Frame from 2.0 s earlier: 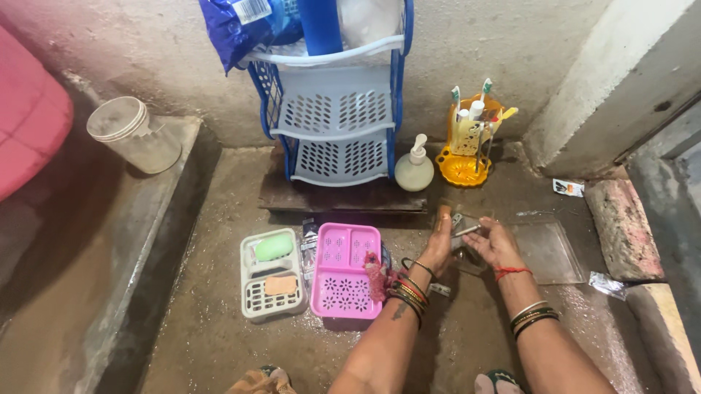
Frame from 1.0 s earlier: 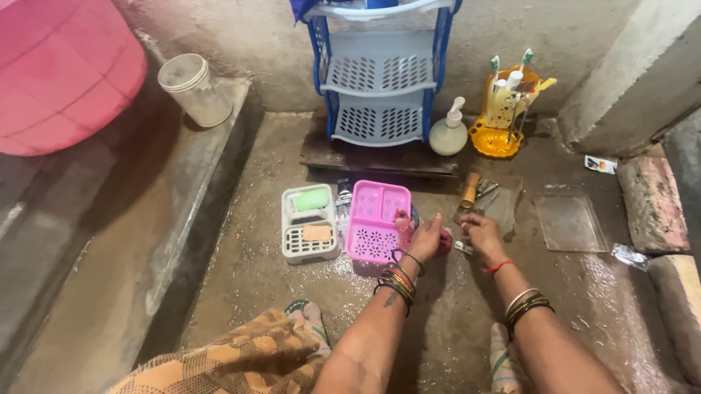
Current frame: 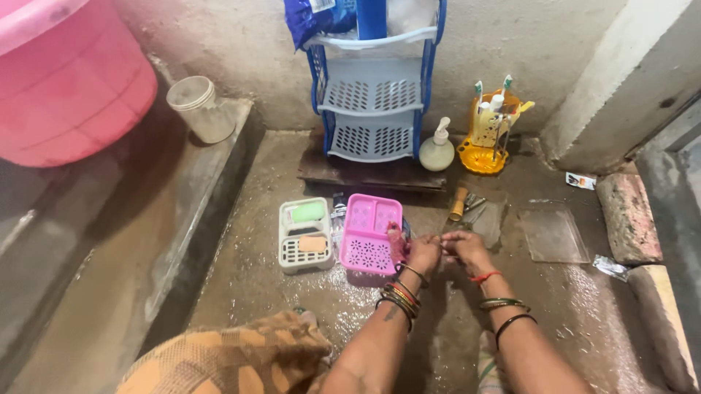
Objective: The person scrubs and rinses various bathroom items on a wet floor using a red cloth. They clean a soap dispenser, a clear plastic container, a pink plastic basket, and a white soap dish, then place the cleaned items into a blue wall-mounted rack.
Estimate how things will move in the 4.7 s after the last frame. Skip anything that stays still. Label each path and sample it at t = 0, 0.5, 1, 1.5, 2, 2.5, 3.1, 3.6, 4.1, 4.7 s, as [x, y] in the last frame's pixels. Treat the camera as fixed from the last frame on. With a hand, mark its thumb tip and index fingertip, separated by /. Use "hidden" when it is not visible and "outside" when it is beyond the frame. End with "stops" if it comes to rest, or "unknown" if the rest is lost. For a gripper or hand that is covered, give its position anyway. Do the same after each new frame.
red patterned cloth: [395, 243] [395, 243] [395, 243] [417, 237] [442, 230] [469, 228] [433, 208] [460, 217] [456, 224] [444, 208]
razor blade: hidden hidden [426, 221] [407, 219] [423, 220] [440, 221] [438, 200] [446, 205] [453, 195] [469, 198]
left hand: [439, 238]/[443, 241] [435, 227]/[433, 225] [429, 224]/[423, 224] [410, 224]/[412, 218] [434, 229]/[437, 225] [442, 218]/[445, 217] [438, 210]/[445, 205] [439, 202]/[443, 200] [449, 196]/[450, 189] [433, 192]/[441, 191]
right hand: [445, 242]/[443, 238] [438, 231]/[436, 225] [441, 228]/[437, 222] [420, 268]/[418, 249] [451, 224]/[448, 224] [483, 198]/[480, 202] [441, 217]/[441, 202] [463, 204]/[462, 194] [462, 197]/[453, 196] [483, 195]/[476, 190]

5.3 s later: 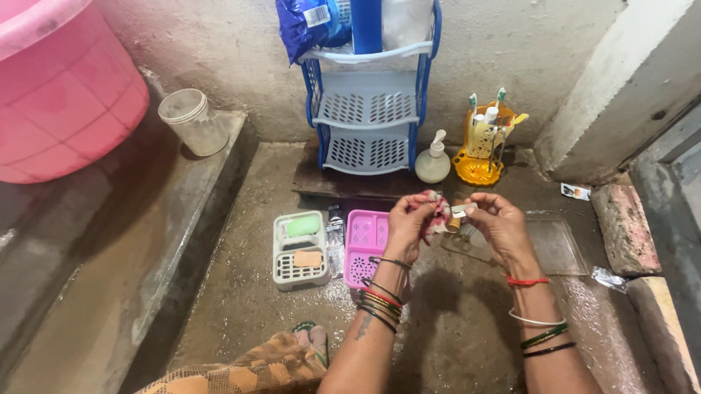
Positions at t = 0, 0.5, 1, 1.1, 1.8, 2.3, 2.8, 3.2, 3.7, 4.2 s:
red patterned cloth: [435, 216] [440, 196] [457, 203] [438, 198] [453, 202] [442, 199] [446, 210] [449, 206] [452, 273] [452, 273]
razor blade: [463, 210] [466, 205] [466, 204] [458, 206] [465, 203] [463, 204] [470, 203] [475, 206] [479, 217] [479, 225]
left hand: [436, 203]/[428, 197] [442, 207]/[439, 195] [451, 209]/[449, 199] [441, 206]/[439, 196] [458, 211]/[452, 201] [450, 206]/[443, 198] [448, 202]/[443, 196] [454, 210]/[451, 202] [461, 231]/[459, 220] [470, 219]/[470, 211]
right hand: [473, 208]/[474, 199] [474, 205]/[477, 201] [472, 207]/[474, 205] [471, 210]/[474, 208] [473, 212]/[477, 208] [465, 214]/[471, 201] [473, 210]/[480, 195] [481, 207]/[488, 199] [490, 219]/[488, 213] [489, 216]/[489, 208]

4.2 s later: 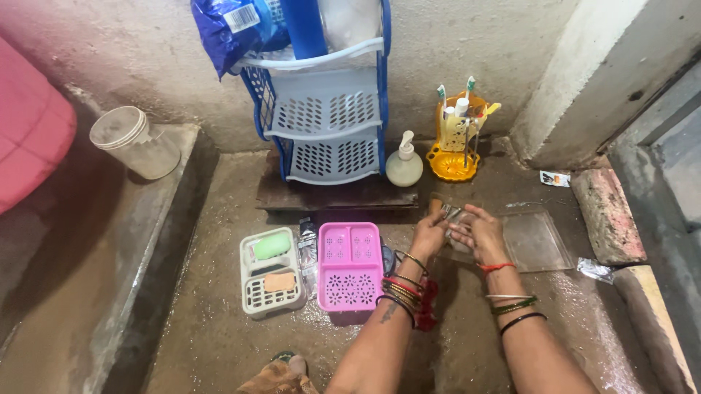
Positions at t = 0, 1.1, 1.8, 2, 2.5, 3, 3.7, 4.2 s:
clear plastic container: [456, 232] [456, 232] [456, 232] [456, 232] [456, 232] [456, 234] [457, 253] [449, 231]
clear plastic lid: [533, 241] [534, 243] [530, 259] [536, 219] [461, 215] [458, 226] [458, 247] [447, 224]
left hand: [447, 221]/[446, 212] [505, 235]/[501, 236] [495, 243]/[490, 249] [479, 232]/[480, 237] [427, 226]/[423, 221] [433, 239]/[421, 230] [438, 252]/[426, 251] [426, 235]/[418, 233]
right hand: [466, 217]/[465, 208] [509, 255]/[507, 246] [515, 272]/[513, 275] [527, 241]/[525, 245] [491, 230]/[489, 228] [483, 244]/[483, 234] [482, 254]/[481, 250] [482, 230]/[478, 228]

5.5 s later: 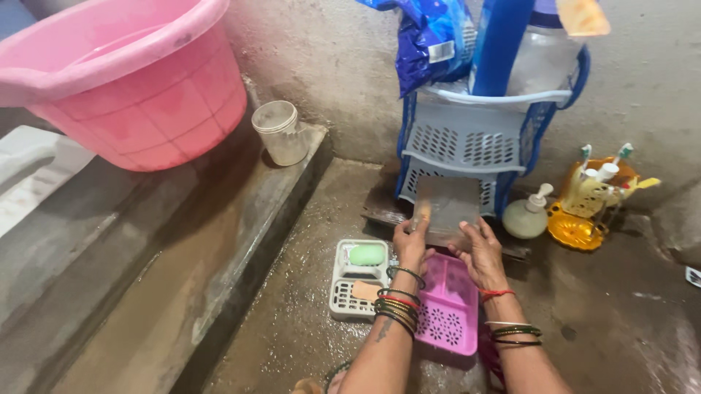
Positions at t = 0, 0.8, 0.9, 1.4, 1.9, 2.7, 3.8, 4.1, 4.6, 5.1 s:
red patterned cloth: [487, 352] [487, 352] [487, 352] [487, 352] [487, 352] [487, 352] [487, 352] [485, 347] [495, 291] [470, 258]
clear plastic container: [447, 210] [435, 192] [435, 190] [435, 189] [438, 189] [434, 195] stops
clear plastic lid: [447, 202] [435, 184] [434, 184] [435, 182] [437, 184] [434, 189] stops
pink plastic soap basket: [447, 304] [447, 304] [447, 304] [447, 304] [447, 304] [447, 304] [441, 286] [447, 277] [450, 281] [445, 276]
left hand: [426, 220]/[412, 222] [415, 198]/[402, 190] [414, 200]/[403, 193] [428, 203]/[422, 198] [430, 204]/[418, 196] [439, 245]/[428, 226] [453, 330]/[459, 324] [462, 304]/[461, 289] [430, 269]/[432, 260] [445, 269]/[444, 253]
right hand: [464, 226]/[475, 215] [454, 196]/[465, 188] [453, 195]/[464, 188] [455, 187]/[461, 182] [455, 188]/[466, 185] [460, 237]/[470, 222] [472, 307]/[469, 289] [491, 318]/[492, 312] [496, 297]/[494, 288] [461, 284]/[467, 265]

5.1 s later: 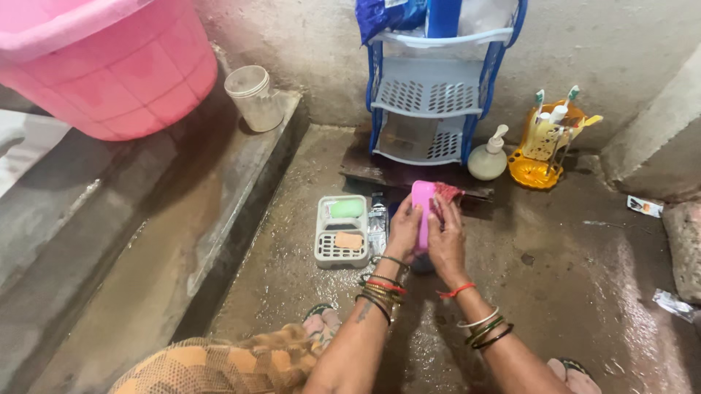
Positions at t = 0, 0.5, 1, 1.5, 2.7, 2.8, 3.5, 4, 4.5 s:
red patterned cloth: [447, 194] [449, 197] [477, 190] [488, 187] [463, 182] [491, 183] [472, 161] [522, 183] [454, 150]
pink plastic soap basket: [425, 216] [444, 223] [445, 224] [447, 229] [474, 202] [482, 205] [482, 226] [473, 204] [464, 225]
left hand: [425, 208]/[424, 194] [419, 204]/[428, 212] [422, 200]/[425, 222] [416, 205]/[423, 218] [496, 205]/[489, 186] [508, 219]/[509, 190] [473, 176]/[477, 165] [522, 223]/[531, 199] [451, 163]/[455, 151]
right hand: [439, 217]/[444, 199] [457, 210]/[450, 203] [482, 206]/[472, 192] [486, 206]/[478, 187] [506, 201]/[508, 189] [524, 197]/[510, 188] [508, 203]/[495, 205] [525, 197]/[516, 189] [493, 192]/[478, 187]

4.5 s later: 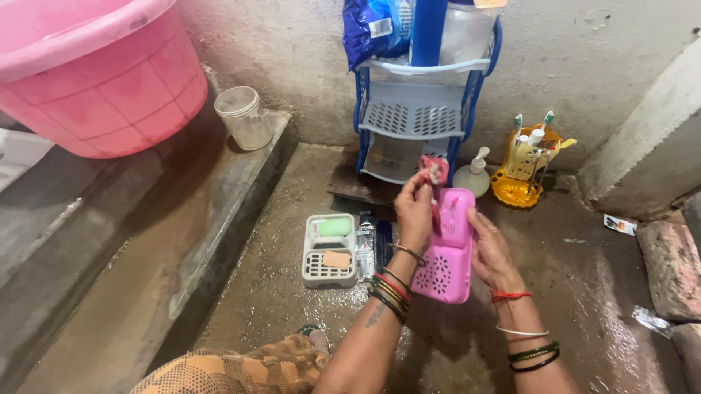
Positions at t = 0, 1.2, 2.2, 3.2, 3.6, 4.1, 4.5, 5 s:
red patterned cloth: [433, 173] [469, 245] [447, 225] [437, 222] [441, 232] [428, 199] [426, 200] [442, 209]
pink plastic soap basket: [445, 245] [426, 233] [434, 211] [447, 205] [447, 210] [469, 234] [464, 239] [462, 240]
left hand: [430, 185]/[433, 173] [469, 260]/[473, 255] [417, 226]/[403, 205] [414, 205]/[410, 194] [410, 202]/[411, 193] [437, 234]/[436, 208] [435, 232]/[433, 204] [427, 238]/[431, 212]
right hand: [470, 213]/[457, 208] [474, 208]/[467, 221] [470, 224]/[478, 204] [441, 225]/[436, 215] [450, 225]/[445, 222] [435, 217]/[428, 200] [437, 218]/[423, 200] [455, 220]/[441, 209]

